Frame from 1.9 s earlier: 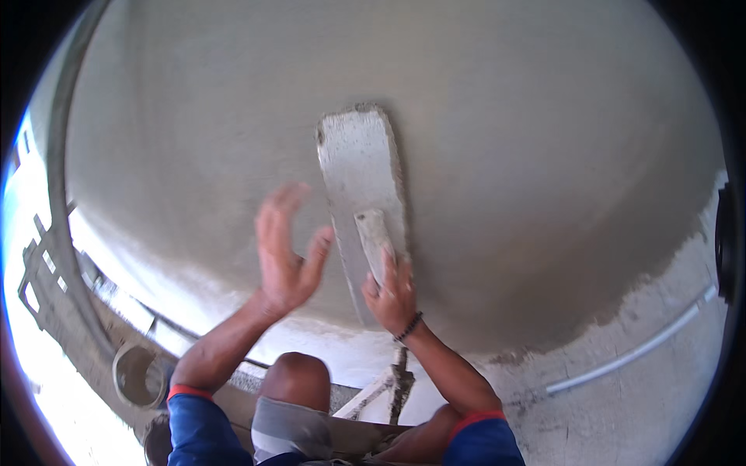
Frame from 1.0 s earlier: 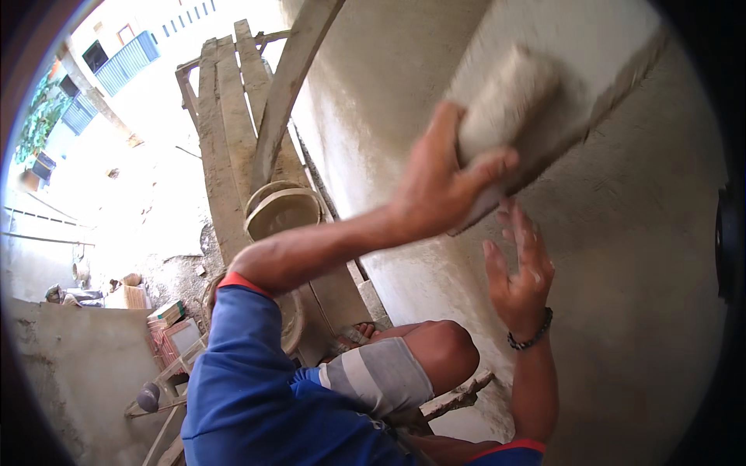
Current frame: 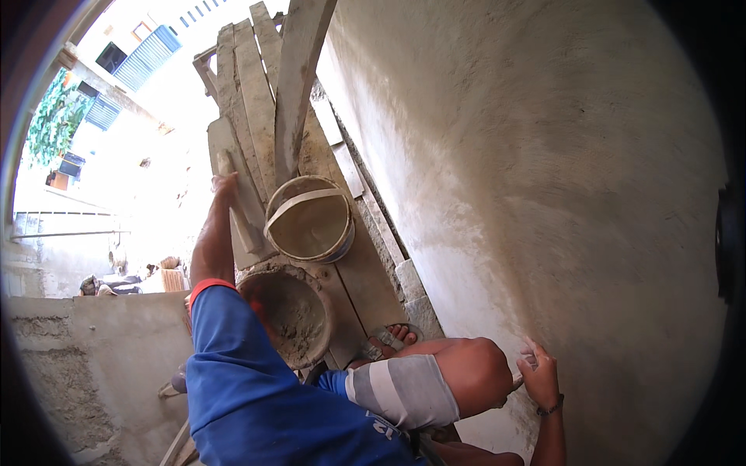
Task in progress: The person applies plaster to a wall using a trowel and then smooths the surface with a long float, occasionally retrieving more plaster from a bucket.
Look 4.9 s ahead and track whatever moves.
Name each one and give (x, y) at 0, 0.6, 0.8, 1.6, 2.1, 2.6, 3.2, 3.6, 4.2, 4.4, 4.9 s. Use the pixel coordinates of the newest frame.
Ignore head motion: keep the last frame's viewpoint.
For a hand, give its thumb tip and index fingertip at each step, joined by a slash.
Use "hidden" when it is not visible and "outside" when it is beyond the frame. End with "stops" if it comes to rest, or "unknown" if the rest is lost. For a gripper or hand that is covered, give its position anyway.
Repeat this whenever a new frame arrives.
long white plastering float: (239, 192) (259, 204) (257, 207) hidden hidden hidden hidden hidden hidden hidden hidden
mortar bucket with wire handle: hidden hidden hidden hidden outside outside outside outside outside outside (509, 457)
pointed trowel with wooden handle: hidden hidden hidden hidden outside outside outside outside (481, 465) outside outside
left hand: (235, 173)/(226, 181) (256, 196)/(248, 197) (220, 158)/(200, 164) (540, 348)/(565, 336) (511, 465)/(518, 461) outside/(449, 463) outside outside (520, 458)/(526, 457) (520, 456)/(527, 455) (524, 436)/(530, 432)
right hand: (521, 362)/(527, 338) (522, 366)/(525, 344) (535, 372)/(540, 371) (531, 449)/(540, 438) outside outside outside outside outside outside outside

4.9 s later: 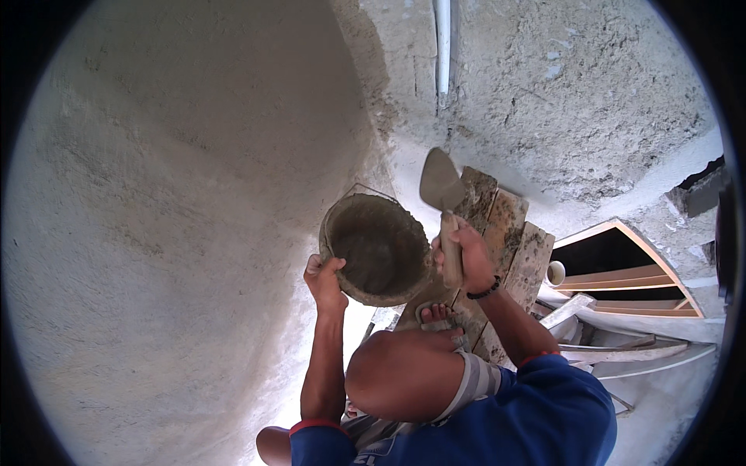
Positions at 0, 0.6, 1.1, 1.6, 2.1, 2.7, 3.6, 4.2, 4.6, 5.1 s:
mortar bucket with wire handle: (374, 249) (353, 261) (364, 260) (437, 241) (489, 245) (494, 241) stops
pointed trowel with wooden handle: (445, 204) (538, 173) (436, 209) (480, 234) (506, 248) hidden hidden hidden hidden hidden
left hand: (340, 261)/(330, 263) (319, 294)/(307, 294) (332, 291)/(321, 290) (409, 263)/(404, 251) (460, 255)/(458, 244) (402, 279)/(390, 262) (212, 430)/(200, 429) outside outside outside
right hand: (451, 236)/(444, 220) (483, 180)/(510, 170) (438, 255)/(440, 235) (528, 275)/(518, 241) (525, 268)/(519, 253) (513, 259)/(509, 251) (468, 222)/(457, 201) (339, 255)/(344, 231) (297, 283)/(297, 264) (272, 304)/(262, 296)

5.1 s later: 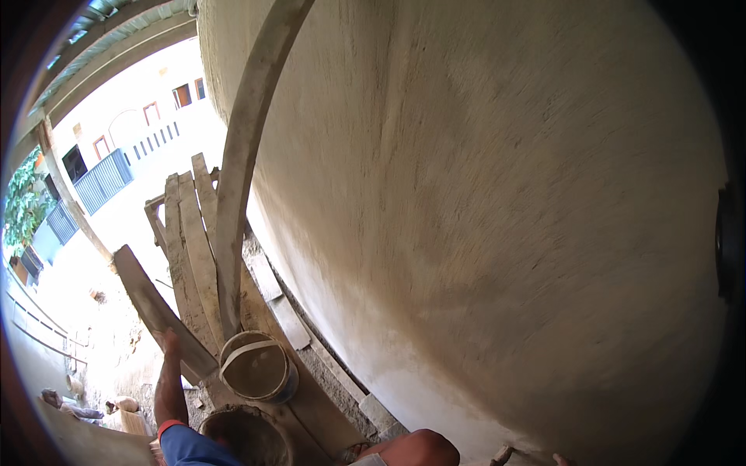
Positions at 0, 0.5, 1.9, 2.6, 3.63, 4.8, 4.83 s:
long white plastering float: (163, 317) (185, 208) (641, 458) (645, 426) (635, 443) (634, 436) (632, 443)
left hand: (184, 332)/(175, 329) (192, 218)/(167, 194) unknown
right hand: outside/(563, 459) outside/(574, 457) outside (614, 463)/outside outside outside outside

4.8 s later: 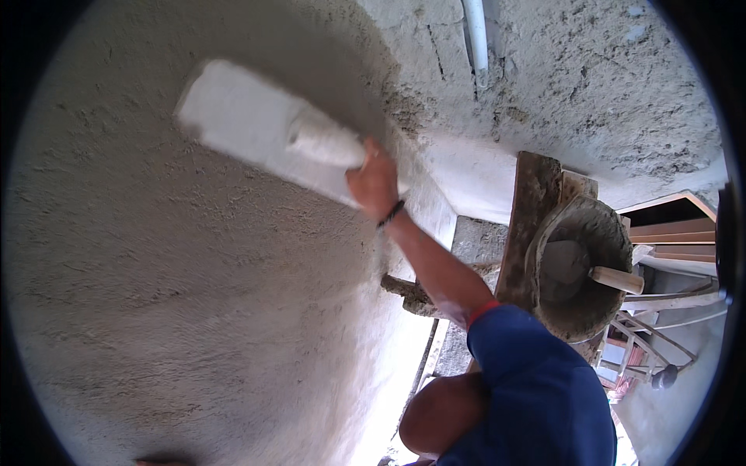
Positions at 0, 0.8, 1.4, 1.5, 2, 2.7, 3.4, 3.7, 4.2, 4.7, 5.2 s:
long white plastering float: (291, 134) (382, 147) (246, 230) (261, 281) (367, 235) (379, 248) (354, 284) (383, 249) (387, 240) (379, 231) (342, 287)
right hand: (356, 169)/(358, 145) (401, 169)/(401, 157) (319, 262)/(313, 233) (323, 304)/(315, 277) (371, 238)/(380, 238) (389, 233)/(387, 243) (368, 270)/(370, 274) (393, 233)/(394, 241) (396, 224)/(400, 232) (382, 228)/(390, 228) (345, 297)/(354, 287)

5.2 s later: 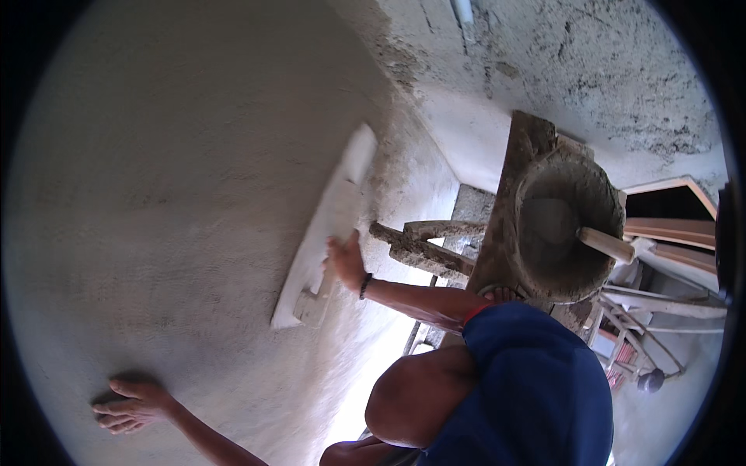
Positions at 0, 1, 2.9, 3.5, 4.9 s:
long white plastering float: (326, 230) (356, 206) (338, 177) (111, 194) (266, 22)
left hand: (113, 382)/(92, 407) (111, 390)/(93, 415) (122, 363)/(91, 395) (119, 377)/(101, 415) (126, 395)/(120, 426)
right hand: (329, 238)/(339, 230) (367, 196)/(367, 203) (357, 214)/(362, 185) (157, 228)/(137, 165) (279, 36)/(299, 6)

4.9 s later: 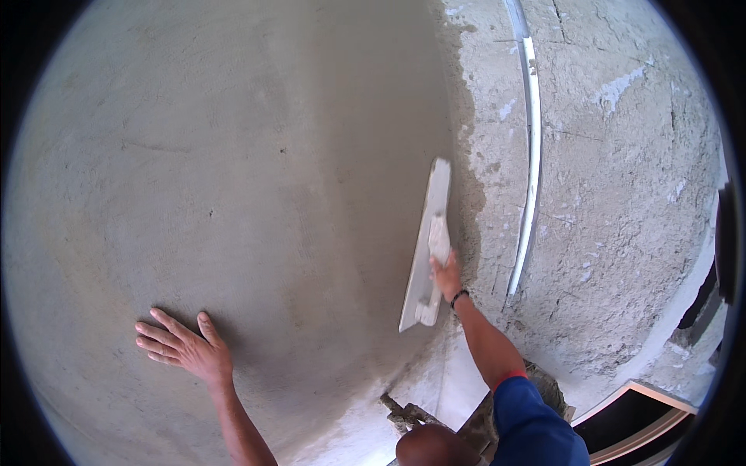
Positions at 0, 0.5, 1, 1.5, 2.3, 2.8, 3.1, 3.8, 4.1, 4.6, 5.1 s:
long white plastering float: (429, 245) (431, 142) (426, 225) outside outside (386, 22) outside outside outside (423, 102) (381, 82)
left hand: (201, 315)/(154, 312) (197, 319)/(153, 316) (198, 320)/(152, 317) (135, 36)/(105, 24) unknown
right hand: (431, 258)/(445, 248) (437, 152)/(458, 137) (431, 243)/(446, 229) outside outside (388, 23)/(414, 35) outside outside outside/(427, 1) (431, 116)/(452, 114) (395, 98)/(411, 100)

